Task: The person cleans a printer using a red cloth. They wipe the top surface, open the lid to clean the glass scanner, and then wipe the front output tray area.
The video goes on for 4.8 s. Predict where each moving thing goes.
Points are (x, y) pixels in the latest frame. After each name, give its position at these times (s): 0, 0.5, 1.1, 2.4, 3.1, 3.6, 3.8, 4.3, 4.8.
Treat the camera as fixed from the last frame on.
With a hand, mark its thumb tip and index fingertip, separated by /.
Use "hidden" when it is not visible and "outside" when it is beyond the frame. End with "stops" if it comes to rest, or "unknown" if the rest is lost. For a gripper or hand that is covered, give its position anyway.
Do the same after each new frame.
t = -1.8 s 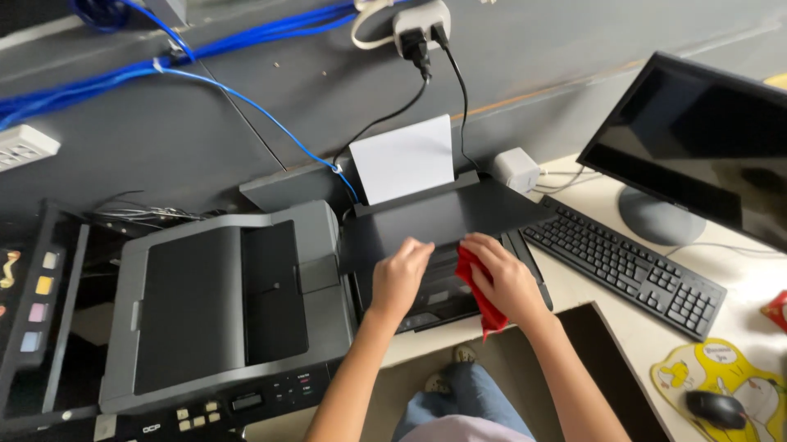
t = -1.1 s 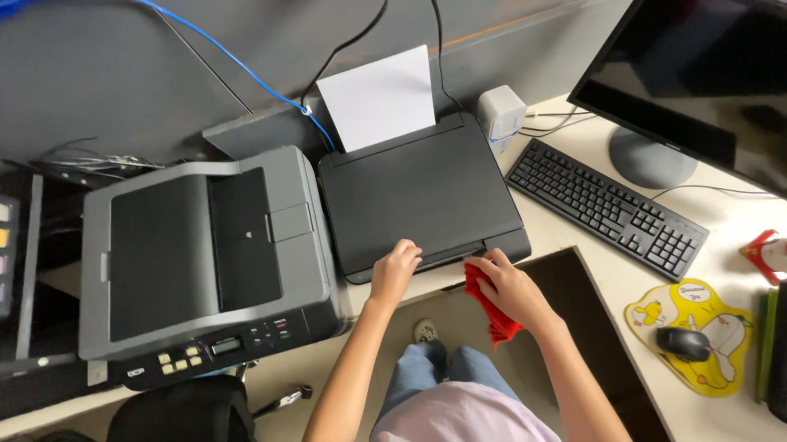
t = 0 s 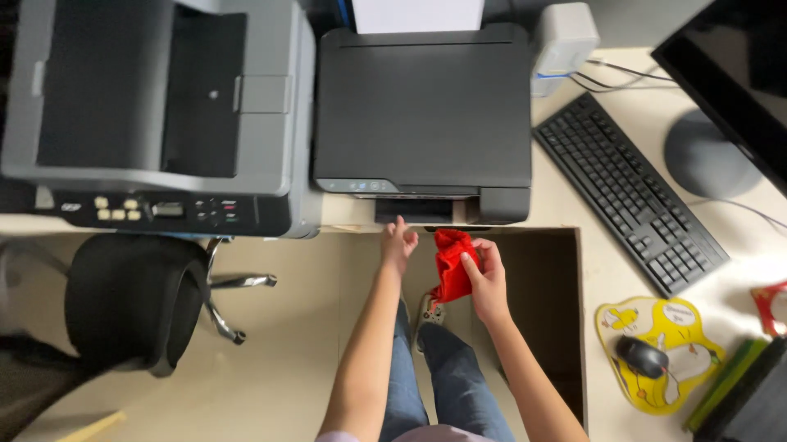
red cloth: (454, 265) (364, 213) (386, 204) (420, 210) (409, 229) (383, 237) (370, 242) (410, 227) (415, 230)
dark printer output tray: (413, 211) (407, 244) (423, 242) stops
left hand: (398, 216)/(400, 224) (393, 277)/(396, 280) (352, 247)/(355, 240) (374, 231)/(381, 225) (406, 225)/(403, 212) (368, 251)/(358, 231) (362, 256)/(356, 225) (393, 241)/(394, 228) (394, 249)/(397, 234)
right hand: (465, 255)/(470, 246) (344, 233)/(334, 219) (350, 215)/(337, 200) (391, 226)/(377, 211) (418, 248)/(427, 231) (420, 253)/(422, 251) (397, 243)/(391, 237) (448, 212)/(465, 199) (444, 218)/(477, 199)

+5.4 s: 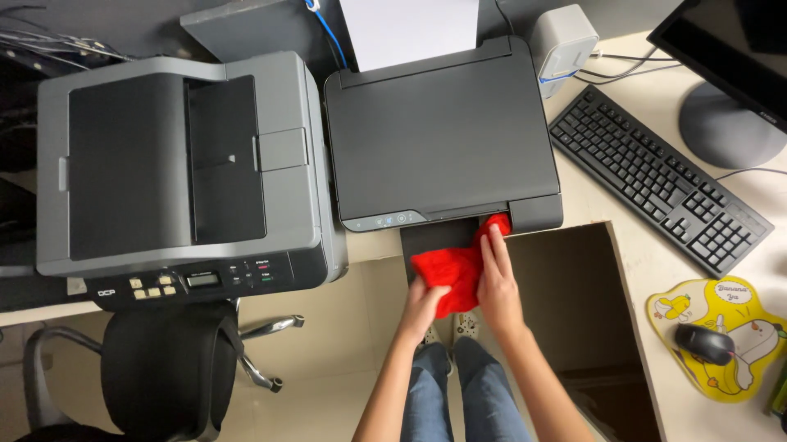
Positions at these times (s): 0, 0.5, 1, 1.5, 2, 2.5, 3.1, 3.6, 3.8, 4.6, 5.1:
red cloth: (457, 270) (477, 252) (502, 240) (494, 260) (475, 273) (453, 248) (450, 241) (457, 235) (459, 237) (436, 240) (437, 243)
left hand: (446, 286)/(447, 270) (477, 259)/(473, 243) (497, 239)/(497, 240) (487, 235)/(486, 240) (464, 262)/(471, 263) (407, 266)/(395, 255) (413, 279)/(404, 267) (416, 281)/(406, 268) (412, 281)/(402, 268) (408, 284)/(404, 273) (386, 286)/(404, 281)
right hand: (489, 267)/(486, 235) (501, 274)/(496, 248) (507, 280)/(511, 244) (502, 284)/(511, 254) (473, 304)/(479, 255) (455, 259)/(455, 232) (437, 246)/(437, 219) (435, 229)/(446, 208) (417, 230)/(426, 207) (398, 255)/(385, 231) (429, 257)/(420, 228)

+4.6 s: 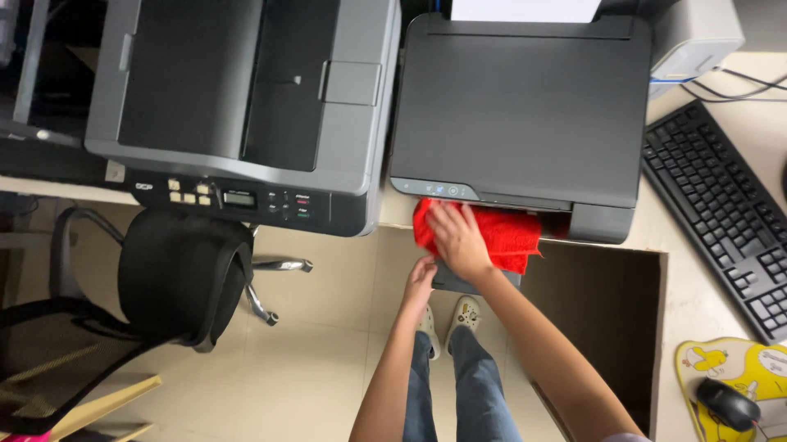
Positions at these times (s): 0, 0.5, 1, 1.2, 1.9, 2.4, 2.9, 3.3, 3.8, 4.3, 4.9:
red cloth: (482, 236) (483, 240) (491, 238) (489, 243) (508, 240) (487, 258) (484, 295) (486, 285) (495, 292) (477, 283) (506, 296)
left hand: (437, 268)/(435, 256) (414, 265)/(434, 265) (418, 270)/(435, 270) (420, 270)/(437, 271) (431, 271)/(434, 276) (416, 267)/(439, 267) (408, 267)/(436, 266) (413, 265)/(440, 269) (427, 269)/(440, 270) (439, 270)/(441, 269) (477, 267)/(425, 263)
right hand: (438, 239)/(432, 212) (470, 252)/(470, 219) (478, 234)/(491, 210) (492, 266)/(498, 239) (520, 266)/(518, 238) (461, 266)/(443, 239) (474, 314)/(455, 290) (485, 305)/(479, 276) (501, 328)/(485, 294) (482, 305)/(476, 276) (520, 321)/(509, 290)

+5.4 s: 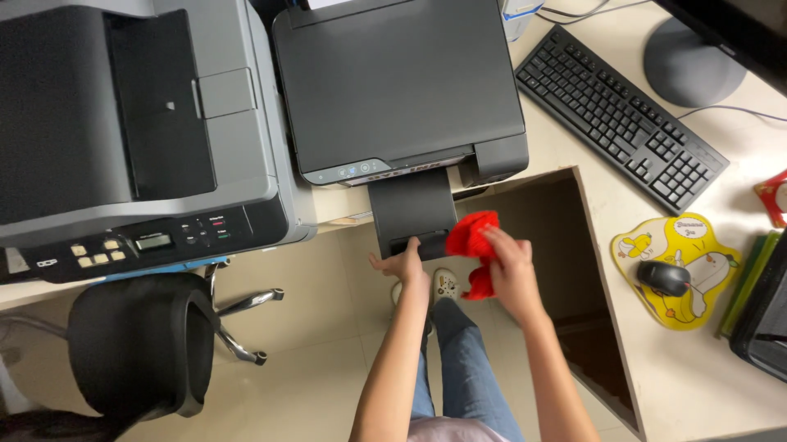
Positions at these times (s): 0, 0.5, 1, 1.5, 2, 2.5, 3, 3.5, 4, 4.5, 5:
red cloth: (476, 246) (430, 237) (432, 219) (450, 246) (410, 258) (437, 254) (408, 278) (462, 275) (390, 291) (463, 265) (453, 264)
left hand: (414, 239)/(369, 255) (421, 268)/(395, 245) (418, 272)/(406, 258) (417, 278)/(404, 251) (410, 278)/(395, 248) (413, 278)/(397, 246) (377, 267)/(391, 255) (368, 264)/(397, 251) (365, 271)/(393, 258) (384, 267)/(396, 259) (389, 258)/(395, 264)
right hand: (498, 265)/(483, 234) (422, 251)/(398, 241) (408, 217)/(383, 199) (451, 255)/(429, 241) (405, 263)/(395, 241) (445, 262)/(436, 244) (395, 278)/(388, 263) (455, 262)/(443, 251) (389, 280)/(384, 268) (466, 272)/(461, 251) (478, 250)/(470, 239)

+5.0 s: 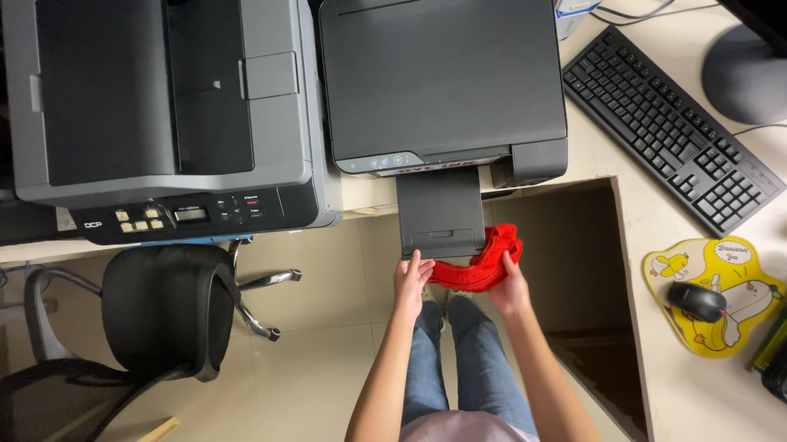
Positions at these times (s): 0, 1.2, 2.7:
red cloth: (480, 265) (461, 245) (344, 209)
dark printer output tray: (440, 214) (435, 197) (429, 174)
left hand: (416, 253)/(421, 260) (404, 232)/(411, 232) (336, 229)/(345, 214)
right hand: (507, 253)/(499, 242) (487, 231)/(470, 221) (354, 188)/(339, 189)

